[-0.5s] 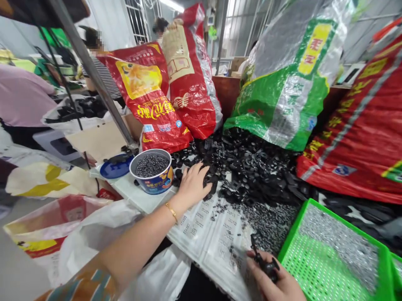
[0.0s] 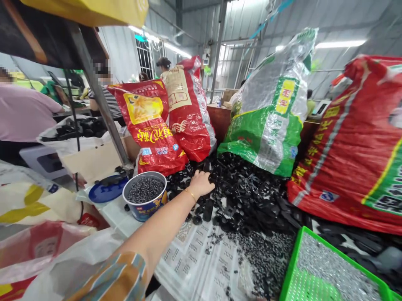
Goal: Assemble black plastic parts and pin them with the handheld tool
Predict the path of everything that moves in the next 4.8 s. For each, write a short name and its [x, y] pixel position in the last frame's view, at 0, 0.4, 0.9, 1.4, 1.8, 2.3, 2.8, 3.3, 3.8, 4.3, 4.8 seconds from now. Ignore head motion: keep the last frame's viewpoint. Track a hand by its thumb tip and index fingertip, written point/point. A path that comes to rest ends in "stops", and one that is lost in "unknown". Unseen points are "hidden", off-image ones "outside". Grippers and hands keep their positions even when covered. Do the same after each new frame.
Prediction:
black plastic lever assembly with round ends: hidden hidden [240, 296] [224, 298] [220, 287] outside [211, 287] [207, 291] [204, 283] [215, 287] [221, 298]
left hand: [214, 183]/[211, 174] [213, 190]/[215, 180] [247, 288]/[254, 290] [231, 292]/outside [215, 280]/[220, 276] [215, 294]/[223, 290] [216, 268]/[220, 267] [213, 271]/[216, 269] [210, 267]/[212, 266] [222, 277]/[222, 267] [224, 284]/[228, 279]

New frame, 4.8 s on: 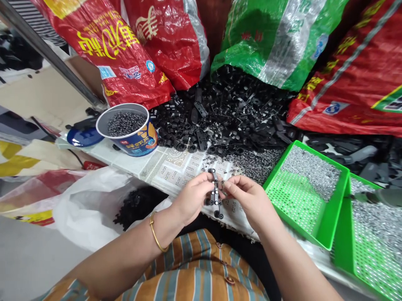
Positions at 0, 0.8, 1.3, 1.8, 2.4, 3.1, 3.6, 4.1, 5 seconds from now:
black plastic lever assembly with round ends: [215, 194] [217, 196] [217, 198] [218, 201] [219, 203] [216, 198] [204, 182] [193, 178] [204, 174]
left hand: [218, 186]/[221, 182] [219, 186]/[219, 187] [222, 186]/[220, 188] [223, 191]/[221, 191] [223, 195]/[222, 193] [218, 186]/[217, 190] [208, 186]/[211, 183] [195, 179]/[197, 179] [214, 180]/[211, 177]
right hand: [224, 182]/[225, 189] [224, 184]/[229, 189] [223, 183]/[231, 188] [224, 187]/[229, 192] [227, 189]/[232, 195] [223, 186]/[228, 193] [212, 194]/[215, 201] [217, 163]/[215, 166] [218, 186]/[219, 189]

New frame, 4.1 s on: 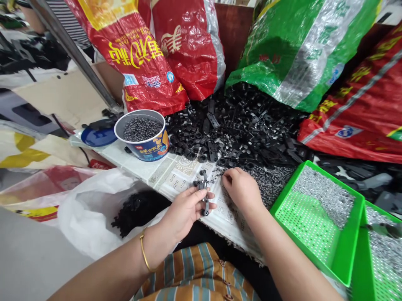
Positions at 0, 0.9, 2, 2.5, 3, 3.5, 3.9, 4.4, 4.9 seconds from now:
black plastic lever assembly with round ends: [203, 191] [216, 188] [219, 189] [220, 191] [220, 192] [232, 202] [248, 200] [254, 218] [251, 210]
left hand: [206, 191]/[207, 191] [226, 196]/[223, 191] [224, 197]/[223, 196] [226, 199]/[224, 196] [227, 203]/[226, 196] [231, 210]/[237, 205] [231, 194]/[232, 194] [214, 150]/[214, 152] [245, 200]/[240, 191]
right hand: [227, 176]/[224, 179] [230, 202]/[231, 205] [228, 203]/[233, 209] [228, 201]/[233, 206] [228, 206]/[233, 210] [236, 191]/[229, 192] [249, 193]/[247, 186] [256, 203]/[253, 198] [249, 200]/[243, 188]

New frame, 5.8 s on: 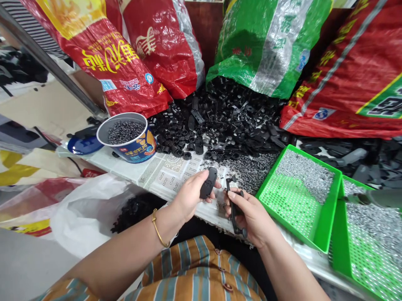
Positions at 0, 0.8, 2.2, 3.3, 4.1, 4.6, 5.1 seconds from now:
black plastic lever assembly with round ends: [234, 207] [235, 205] [226, 201] [224, 195] stops
black plastic casing half: [208, 183] [217, 191] [217, 195] [216, 192] [216, 191] [216, 192] [219, 194]
left hand: [211, 173]/[216, 181] [226, 200]/[225, 184] [223, 195]/[222, 192] [223, 185]/[224, 186] [222, 184]/[223, 184] [221, 185]/[223, 184] [223, 187]/[226, 187]
right hand: [228, 190]/[228, 194] [233, 191]/[231, 191] [221, 188]/[222, 191] [222, 189]/[226, 184] [221, 187]/[225, 183] [223, 190]/[223, 182] [222, 191]/[228, 186]

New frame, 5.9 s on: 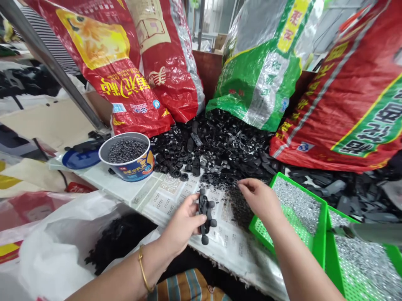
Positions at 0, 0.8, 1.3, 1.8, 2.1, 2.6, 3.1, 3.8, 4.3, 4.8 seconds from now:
black plastic lever assembly with round ends: [205, 216] [208, 212] [221, 209] [212, 203] [214, 204] [219, 202] [225, 208] [223, 225] [229, 218] [229, 218]
black plastic casing half: [202, 212] [206, 210] [218, 206] [214, 206] [215, 207] [218, 204] [225, 209] [225, 231] [228, 221] [229, 222]
black plastic cover plate: hidden [255, 172] [230, 204] [220, 207] [219, 206] [218, 207] [225, 211] [226, 236] [228, 225] [229, 226]
left hand: [208, 217]/[203, 198] [213, 212]/[206, 196] [227, 209]/[217, 190] [221, 206]/[210, 186] [219, 209]/[211, 190] [218, 203]/[213, 195] [220, 210]/[216, 200] [225, 218]/[230, 221] [220, 228]/[216, 218] [224, 227]/[218, 223]
right hand: [240, 185]/[237, 185] [263, 170]/[261, 169] [237, 212]/[235, 206] [230, 216]/[234, 216] [226, 216]/[233, 221] [228, 212]/[229, 214] [241, 210]/[237, 210] [238, 232]/[235, 226] [242, 230]/[245, 228] [244, 233]/[243, 229]

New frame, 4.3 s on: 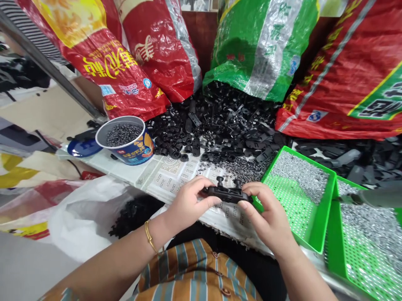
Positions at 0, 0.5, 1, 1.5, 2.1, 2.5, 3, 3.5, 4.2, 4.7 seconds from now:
black plastic lever assembly with round ends: [227, 191] [228, 191] [227, 193] [226, 192] [224, 193] [225, 192] [224, 192] [226, 195] [232, 210] [232, 208]
black plastic casing half: [227, 193] [227, 194] [226, 196] [224, 195] [223, 196] [224, 196] [223, 196] [226, 199] [231, 212] [233, 213]
black plastic cover plate: [227, 197] [227, 198] [226, 200] [224, 199] [222, 200] [224, 200] [223, 200] [226, 203] [231, 215] [235, 213]
left hand: [218, 200]/[215, 192] [222, 199]/[216, 196] [220, 197]/[216, 197] [218, 197]/[215, 196] [214, 199]/[212, 194] [215, 198]/[214, 193] [219, 200]/[214, 198] [216, 204]/[213, 200] [228, 221]/[221, 221] [238, 210]/[233, 213]
right hand: [241, 201]/[244, 199] [243, 203]/[242, 200] [240, 206]/[239, 204] [238, 206]/[238, 202] [235, 208]/[237, 201] [235, 206]/[237, 199] [237, 205]/[237, 200] [238, 208]/[238, 203] [239, 218]/[240, 217] [306, 190]/[298, 187]

